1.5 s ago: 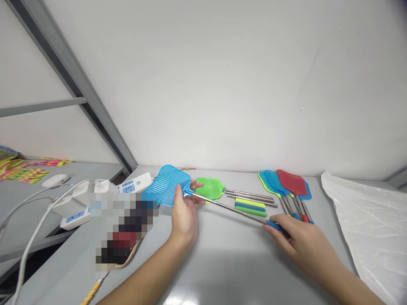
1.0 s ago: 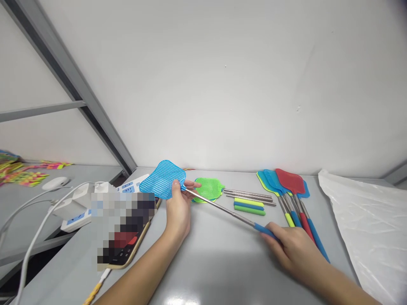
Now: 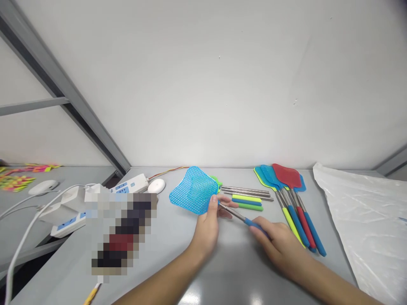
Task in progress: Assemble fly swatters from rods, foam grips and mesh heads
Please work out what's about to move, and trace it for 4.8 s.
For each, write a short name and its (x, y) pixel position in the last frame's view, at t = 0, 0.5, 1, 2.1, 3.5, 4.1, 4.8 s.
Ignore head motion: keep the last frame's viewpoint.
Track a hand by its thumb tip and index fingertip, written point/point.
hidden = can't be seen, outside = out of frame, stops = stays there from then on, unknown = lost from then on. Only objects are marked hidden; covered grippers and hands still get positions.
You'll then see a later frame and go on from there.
blue fly swatter: (228, 209) (229, 205) (227, 209) (232, 213) (271, 201) (292, 195) (294, 196)
left hand: (215, 197)/(227, 200) (222, 198)/(231, 199) (217, 195)/(225, 196) (209, 188)/(205, 185) (212, 188)/(215, 183) (213, 189)/(216, 188) (216, 191)/(219, 189)
right hand: (252, 230)/(254, 238) (257, 229)/(248, 217) (253, 238)/(248, 236) (250, 258)/(247, 246) (294, 249)/(289, 234) (305, 215)/(315, 222) (307, 209)/(316, 217)

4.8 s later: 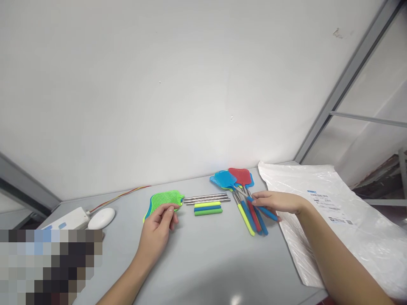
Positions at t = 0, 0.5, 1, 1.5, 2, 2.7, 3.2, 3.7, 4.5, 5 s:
green mesh swatter head: (165, 201) (165, 201) (165, 201) (165, 201) (165, 201) (165, 201) (165, 201) (165, 201) (165, 201) (151, 214)
left hand: (174, 208)/(179, 205) (174, 208)/(179, 206) (174, 209)/(178, 206) (174, 210)/(180, 207) (187, 221)/(191, 217) (220, 218)/(217, 194) (215, 220)/(215, 200) (180, 208)/(181, 202) (166, 215)/(166, 212) (161, 227)/(157, 199)

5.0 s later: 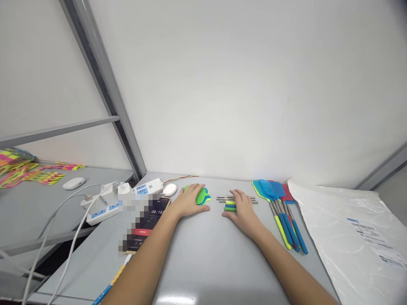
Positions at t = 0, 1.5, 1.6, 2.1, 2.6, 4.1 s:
green foam grip: (231, 210) (244, 194) (247, 194) (246, 195) (246, 194) (256, 200)
left hand: (209, 207)/(206, 185) (231, 214)/(232, 205) (231, 213)/(232, 205) (210, 208)/(207, 185) (232, 215)/(234, 206) (244, 212)/(245, 201)
right hand: (225, 211)/(230, 192) (242, 197)/(241, 197) (245, 196)/(244, 197) (244, 195)/(244, 199) (243, 196)/(245, 198) (246, 196)/(246, 193)

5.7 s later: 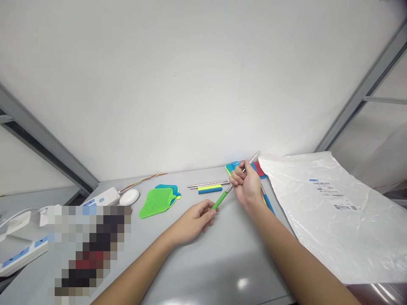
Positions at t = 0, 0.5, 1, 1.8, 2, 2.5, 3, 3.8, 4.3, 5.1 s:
green foam grip: (219, 202) (212, 208) (213, 208) (213, 209) (211, 214) (201, 214) (201, 215) (218, 199) (228, 208) (219, 210)
telescopic metal rod: (242, 173) (227, 182) (219, 184) (226, 194) (227, 195) (226, 196) (222, 199) (236, 189) (240, 188) (223, 183)
left hand: (217, 210)/(217, 216) (216, 207)/(217, 217) (214, 201)/(211, 213) (217, 206)/(217, 218) (213, 201)/(218, 213) (186, 188)/(205, 197) (180, 189)/(202, 198) (211, 201)/(211, 214) (222, 224)/(209, 232) (222, 220)/(212, 230)
right hand: (247, 158)/(242, 168) (233, 166)/(229, 180) (216, 178)/(217, 191) (238, 159)/(234, 171) (241, 159)/(236, 172) (244, 166)/(241, 178) (232, 168)/(230, 179) (246, 168)/(248, 174) (245, 165)/(248, 170) (215, 176)/(213, 184)

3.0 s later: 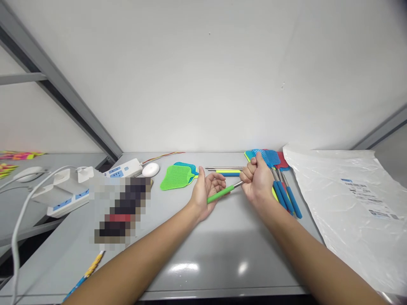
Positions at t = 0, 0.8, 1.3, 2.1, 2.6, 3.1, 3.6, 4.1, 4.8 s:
green foam grip: (220, 195) (239, 182) (248, 193) (239, 193) (237, 197) (238, 195) (221, 194) (221, 197) (225, 201)
telescopic metal rod: (242, 183) (257, 175) (262, 175) (246, 167) (241, 171) (244, 169) (214, 189) (212, 192) (215, 197)
green mesh swatter head: (176, 177) (176, 177) (176, 177) (176, 177) (176, 177) (176, 177) (179, 179) (173, 183) (181, 195)
left hand: (200, 167)/(222, 179) (232, 183)/(229, 195) (242, 206)/(227, 212) (241, 203)/(230, 210) (237, 206)/(232, 212) (235, 204)/(227, 208) (184, 164)/(185, 165) (184, 159)/(184, 165) (198, 166)/(194, 176)
right hand: (258, 152)/(255, 164) (272, 155)/(274, 161) (271, 151)/(274, 157) (239, 158)/(235, 167) (232, 164)/(231, 172) (233, 162)/(232, 170) (215, 193)/(215, 190) (213, 196)/(213, 192) (213, 203)/(225, 207)

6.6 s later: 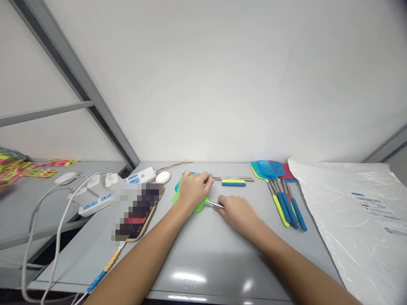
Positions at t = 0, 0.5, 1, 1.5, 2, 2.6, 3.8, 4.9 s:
green foam grip: hidden hidden hidden (212, 202) (212, 200) (214, 199) (212, 191) (239, 229)
telescopic metal rod: (218, 205) (229, 188) (221, 194) (200, 185) (204, 185) (208, 183) (202, 179) (215, 188)
green mesh swatter head: (189, 200) (208, 154) (196, 159) (177, 154) (183, 154) (190, 147) (176, 150) (192, 150)
left hand: (211, 175)/(207, 185) (224, 204)/(226, 210) (210, 173)/(218, 179) (184, 160)/(194, 165) (192, 162)/(202, 171) (201, 167)/(209, 177) (191, 162)/(196, 169) (207, 169)/(209, 176)
right hand: (217, 207)/(223, 209) (221, 186)/(227, 197) (214, 193)/(221, 203) (207, 202)/(214, 211) (209, 203)/(209, 212) (210, 200)/(210, 209) (210, 193)/(218, 203) (214, 187)/(219, 203)

